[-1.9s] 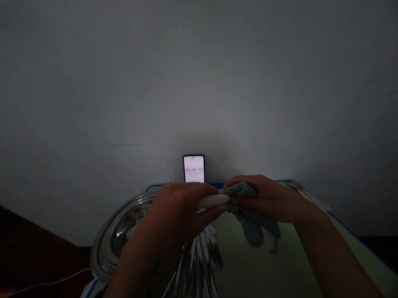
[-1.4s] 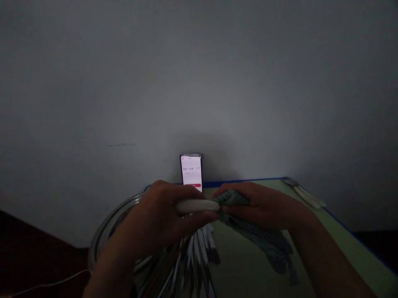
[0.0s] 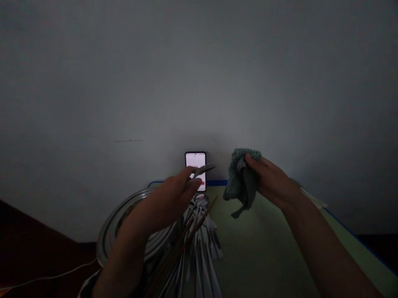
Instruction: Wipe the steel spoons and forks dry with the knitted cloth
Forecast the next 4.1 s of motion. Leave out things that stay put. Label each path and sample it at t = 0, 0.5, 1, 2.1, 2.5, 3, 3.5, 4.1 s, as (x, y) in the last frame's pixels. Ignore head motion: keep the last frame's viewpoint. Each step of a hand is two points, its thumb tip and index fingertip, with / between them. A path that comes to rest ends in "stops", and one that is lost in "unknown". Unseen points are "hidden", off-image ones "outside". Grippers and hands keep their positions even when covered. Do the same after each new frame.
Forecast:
grey-green knitted cloth: (241, 180) (223, 197) (215, 195) (224, 198) (237, 206) (246, 221) (266, 223) (256, 219)
white-handled steel fork: (194, 175) (197, 169) (193, 167) (207, 174) (214, 172) (218, 194) (231, 198) (223, 193)
left hand: (200, 182)/(202, 185) (213, 172)/(205, 171) (208, 179)/(203, 176) (215, 181)/(216, 179) (218, 175)/(213, 179) (219, 192)/(218, 201) (220, 187)/(215, 199) (209, 182)/(206, 191)
right hand: (244, 155)/(237, 159) (225, 163)/(217, 170) (216, 177)/(209, 171) (236, 165)/(222, 189) (221, 188)/(222, 187) (225, 206)/(223, 210) (244, 207)/(238, 211) (236, 201)/(232, 206)

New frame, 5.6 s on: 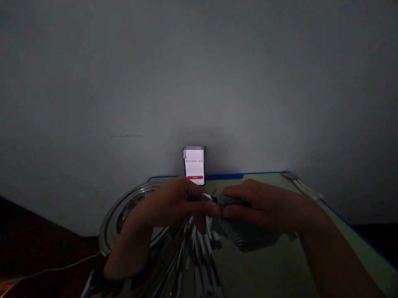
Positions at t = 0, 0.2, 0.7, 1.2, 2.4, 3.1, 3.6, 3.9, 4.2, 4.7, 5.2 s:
grey-green knitted cloth: (246, 229) (235, 231) (253, 224) (254, 225) (248, 228) (260, 219) (259, 225) (254, 209) (238, 219) stops
white-handled steel fork: (215, 199) (209, 197) (215, 200) (222, 203) (221, 202) (230, 200) (214, 203) (200, 183) (243, 200) (305, 180) (303, 183)
left hand: (220, 212)/(210, 227) (214, 211)/(204, 224) (195, 204)/(189, 216) (205, 210)/(204, 219) (215, 203)/(211, 209) (209, 201)/(208, 204) (211, 204)/(199, 213) (196, 185)/(186, 195) (247, 202)/(236, 212) (311, 181)/(313, 184) (304, 178)/(296, 175)
right hand: (221, 216)/(230, 221) (213, 211)/(218, 214) (227, 210)/(224, 212) (230, 211)/(227, 211) (226, 214)/(236, 219) (243, 210)/(237, 208) (237, 212)/(235, 215) (238, 195)/(240, 198) (274, 220)/(256, 194) (319, 192)/(308, 191) (326, 187)/(326, 176)

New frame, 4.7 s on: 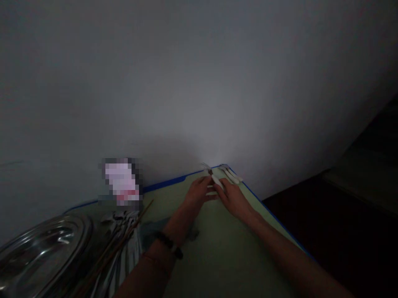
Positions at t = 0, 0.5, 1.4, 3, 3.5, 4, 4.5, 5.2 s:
grey-green knitted cloth: (159, 233) (159, 233) (159, 233) (147, 240) (153, 222) (154, 220) (153, 221) (158, 213)
white-handled steel fork: (213, 176) (222, 177) (226, 174) (220, 182) stops
wooden chopstick: (121, 244) (121, 244) (121, 244) (121, 244) (121, 244) (121, 244) (112, 260) (122, 252)
left hand: (212, 176)/(217, 178) (221, 173)/(218, 171) (226, 175)/(219, 167) unknown
right hand: (216, 185)/(215, 185) (232, 177)/(233, 168) (233, 178)/(229, 171) (150, 245)/(148, 224) (155, 226)/(155, 220) (155, 226)/(155, 219) (155, 225)/(156, 219) (159, 218)/(161, 209)

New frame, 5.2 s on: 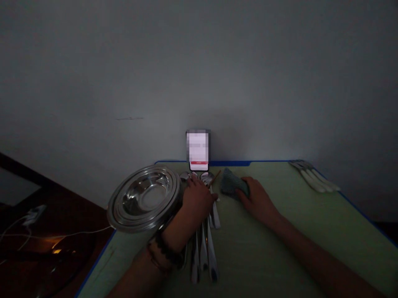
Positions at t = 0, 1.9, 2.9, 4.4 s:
steel spoon: (204, 197) (204, 197) (209, 182) (228, 191)
wooden chopstick: (199, 204) (191, 244) (190, 212) (190, 212)
left hand: (215, 195)/(203, 181) (198, 192)/(201, 193) (211, 182)/(210, 184) (230, 194)/(232, 199)

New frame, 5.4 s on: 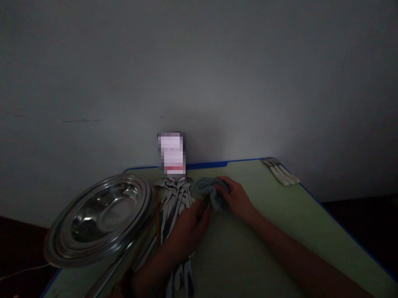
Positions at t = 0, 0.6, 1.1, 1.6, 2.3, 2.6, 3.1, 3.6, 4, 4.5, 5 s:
grey-green knitted cloth: (209, 190) (220, 183) (213, 178) (216, 179) (221, 180) (220, 180) (218, 183) (217, 184) (220, 181) stops
steel spoon: (205, 205) (211, 203) (205, 198) (207, 197) (209, 200) (208, 203) (208, 209) (209, 211) (209, 209) (212, 196) (211, 196)
left hand: (210, 211)/(210, 215) (209, 212)/(212, 206) (203, 210)/(209, 214) (202, 215)/(208, 221) (174, 160)/(169, 149) (174, 160)/(167, 149) (184, 194)/(178, 185) (191, 184)/(181, 177) (206, 186)/(200, 186) (206, 208)/(213, 197) (209, 209)/(210, 200)
right hand: (214, 186)/(212, 180) (227, 177)/(222, 172) (220, 182)/(214, 177) unknown

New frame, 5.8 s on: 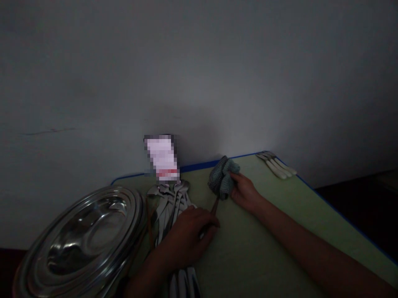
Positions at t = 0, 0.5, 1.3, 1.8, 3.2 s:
steel spoon: (216, 202) (218, 201) (213, 191) (206, 192) (210, 191)
left hand: (214, 229)/(220, 230) (210, 222)/(209, 220) (203, 214)/(200, 228) (196, 206)/(197, 215) (200, 211)/(203, 220)

